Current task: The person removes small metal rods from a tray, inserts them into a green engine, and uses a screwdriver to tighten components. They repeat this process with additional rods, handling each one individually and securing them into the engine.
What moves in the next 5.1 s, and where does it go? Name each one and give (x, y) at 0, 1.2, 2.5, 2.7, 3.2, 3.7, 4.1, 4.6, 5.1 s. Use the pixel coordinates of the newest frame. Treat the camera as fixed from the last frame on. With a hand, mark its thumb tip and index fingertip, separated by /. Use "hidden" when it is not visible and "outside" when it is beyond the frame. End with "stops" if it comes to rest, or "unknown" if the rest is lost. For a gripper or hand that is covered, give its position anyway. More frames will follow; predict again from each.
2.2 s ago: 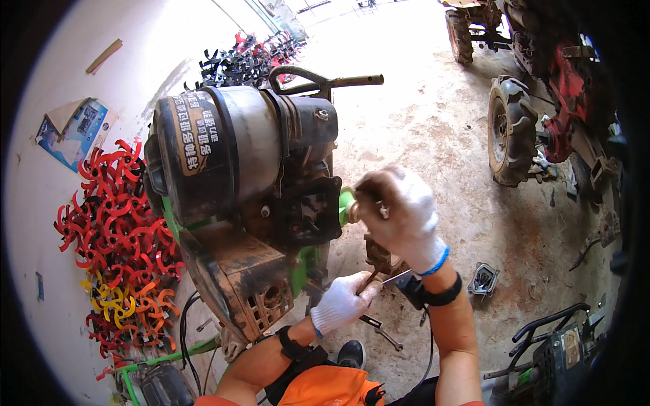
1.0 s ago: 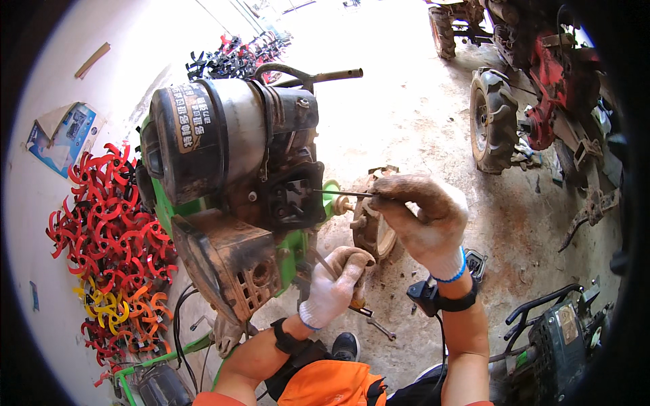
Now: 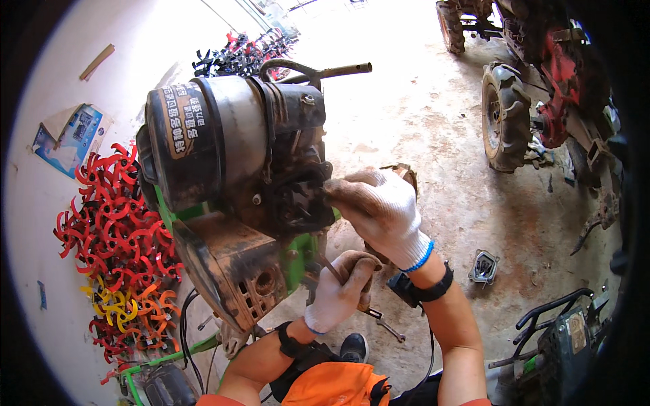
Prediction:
yellow-handled screwdriver: (347, 287) (343, 284) (346, 286) (343, 285) (336, 285) (329, 289) (332, 292) (340, 299) (335, 302)
left hand: (368, 261)/(375, 261) (366, 261)/(373, 263) (372, 264)/(378, 266) (367, 264)/(374, 265) (358, 263)/(363, 264) (349, 262)/(356, 266) (351, 263)/(360, 267) (310, 262)/(355, 262) (305, 259)/(340, 267)
right hand: (341, 202)/(330, 189) (327, 196)/(329, 183) (323, 199)/(322, 187) (312, 204)/(312, 187) (302, 204)/(305, 190) (300, 203)/(300, 188) (303, 205)/(300, 187) (337, 210)/(339, 200) (322, 235)/(328, 202)

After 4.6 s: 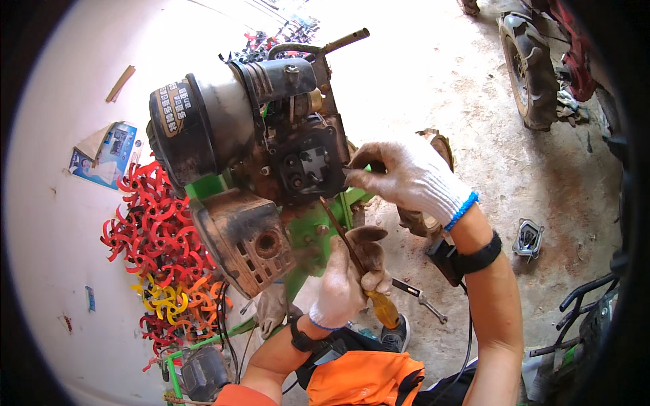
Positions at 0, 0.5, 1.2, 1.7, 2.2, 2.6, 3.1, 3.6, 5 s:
yellow-handled screwdriver: (363, 271) (357, 274) (360, 256) (356, 244) (359, 250) (361, 247) (370, 240) (375, 224) (369, 217)
left hand: (330, 233)/(379, 231) (325, 230)/(360, 235) (310, 233)/(369, 247) (322, 234)/(376, 242) (315, 232)/(373, 232) (321, 211)/(361, 216) (324, 192)/(351, 197) (323, 179)/(357, 172) (323, 179)/(352, 172)
right hand: (353, 177)/(358, 168) (340, 204)/(348, 172) (336, 203)/(340, 186) (335, 206)/(339, 191) (339, 199)/(347, 186) (376, 201)/(379, 195) (409, 298)/(391, 212) (428, 273)/(402, 228) (395, 273)/(378, 238)

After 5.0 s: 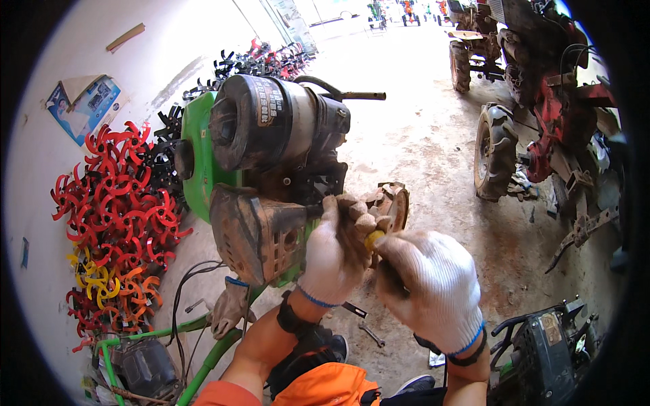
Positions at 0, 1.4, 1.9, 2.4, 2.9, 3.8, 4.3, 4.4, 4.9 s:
yellow-handled screwdriver: (368, 234) (371, 236) (372, 236) (374, 231) (369, 258) (360, 281) (356, 274) (359, 275) (363, 315)
left hand: (325, 201)/(353, 201) (328, 200)/(361, 198) (328, 201)/(362, 197) (328, 195)/(354, 198) (331, 209)/(358, 215) (354, 244)/(365, 251) (348, 237)/(361, 249) (353, 238)/(366, 250) (350, 287)/(373, 299)
right hand: (389, 272)/(387, 245) (398, 270)/(391, 248) (397, 269)/(394, 249) (396, 265)/(395, 250) (388, 275)/(397, 254) (330, 196)/(331, 180) (323, 189)/(336, 151) (325, 190)/(336, 150) (331, 209)/(335, 167)

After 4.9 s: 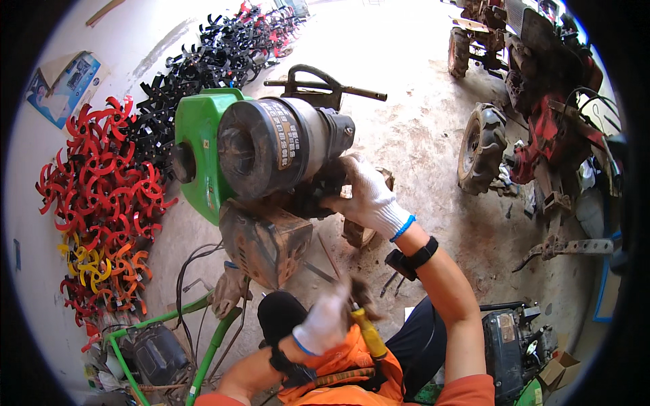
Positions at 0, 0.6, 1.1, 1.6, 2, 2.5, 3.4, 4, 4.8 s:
yellow-handled screwdriver: (351, 300) (335, 286) (336, 278) stops
left hand: (341, 276)/(360, 286) (328, 262)/(351, 275) (326, 243)/(345, 255) (327, 242)/(346, 251) (327, 239)/(345, 248) (326, 237)/(342, 248) (324, 241)/(341, 250) (323, 238)/(341, 247) (316, 235)/(334, 245)
right hand: (325, 204)/(331, 164) (325, 200)/(331, 160) (324, 200)/(329, 158) (321, 201)/(327, 159) (320, 200)/(325, 159) (324, 193)/(331, 162) (323, 187)/(329, 156) (320, 187)/(326, 159) (318, 193)/(326, 161)

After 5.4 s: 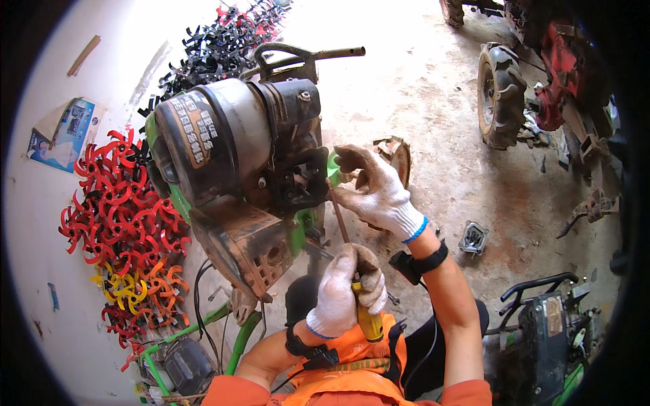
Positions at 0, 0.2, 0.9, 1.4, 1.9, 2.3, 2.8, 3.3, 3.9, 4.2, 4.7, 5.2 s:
yellow-handled screwdriver: (354, 275) (357, 264) (344, 275) (319, 270) (317, 266) (318, 264) (319, 261) (324, 264) (334, 275) (340, 274) (347, 270) (352, 266)
left hand: (343, 245)/(370, 263) (349, 243)/(375, 261) (331, 248)/(364, 268) (305, 246)/(336, 265) (301, 242)/(332, 260) (303, 238)/(333, 256) (301, 232)/(328, 251) (304, 232)/(327, 250) (323, 245)/(348, 268) (332, 243)/(354, 267) (339, 239)/(360, 261) (346, 234)/(366, 256)
right hand: (331, 192)/(338, 147) (321, 185)/(328, 141) (313, 180)/(323, 138) (299, 170)/(311, 135) (293, 171)/(311, 131) (299, 175)/(309, 137) (299, 173)/(309, 134) (310, 176)/(311, 133) (313, 171)/(315, 130) (322, 166)/(322, 130) (321, 168)/(318, 136) (323, 168)/(321, 138)

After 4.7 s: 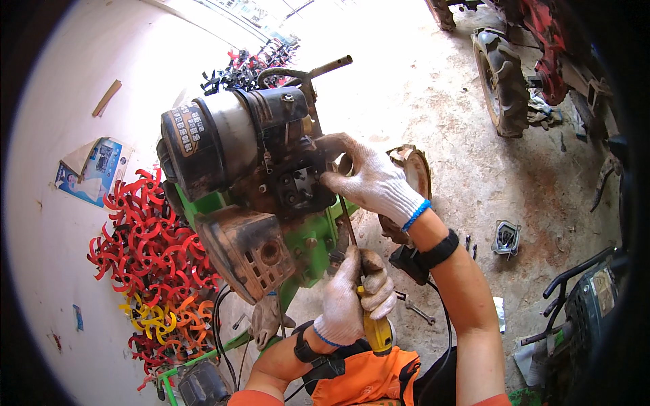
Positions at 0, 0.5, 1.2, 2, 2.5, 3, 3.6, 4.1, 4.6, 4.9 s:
yellow-handled screwdriver: (360, 278) (366, 274) (376, 263) (367, 273) (362, 277) (359, 274) (441, 262) (442, 319) (423, 324) (423, 324)
left hand: (350, 245)/(373, 266) (357, 241)/(380, 261) (366, 234)/(389, 252) (360, 243)/(382, 255) (358, 248)/(379, 255) (355, 248)/(377, 253) (443, 254)/(449, 261) (448, 318)/(440, 319) (427, 320)/(415, 324) (430, 320)/(415, 327)
right hand: (326, 177)/(321, 147) (328, 177)/(324, 149) (333, 175)/(330, 153) (329, 174)/(328, 148) (314, 194)/(321, 133) (333, 184)/(330, 139) (486, 129)/(487, 124) (484, 229)/(493, 228) (523, 234)/(527, 234) (517, 249)/(523, 249)

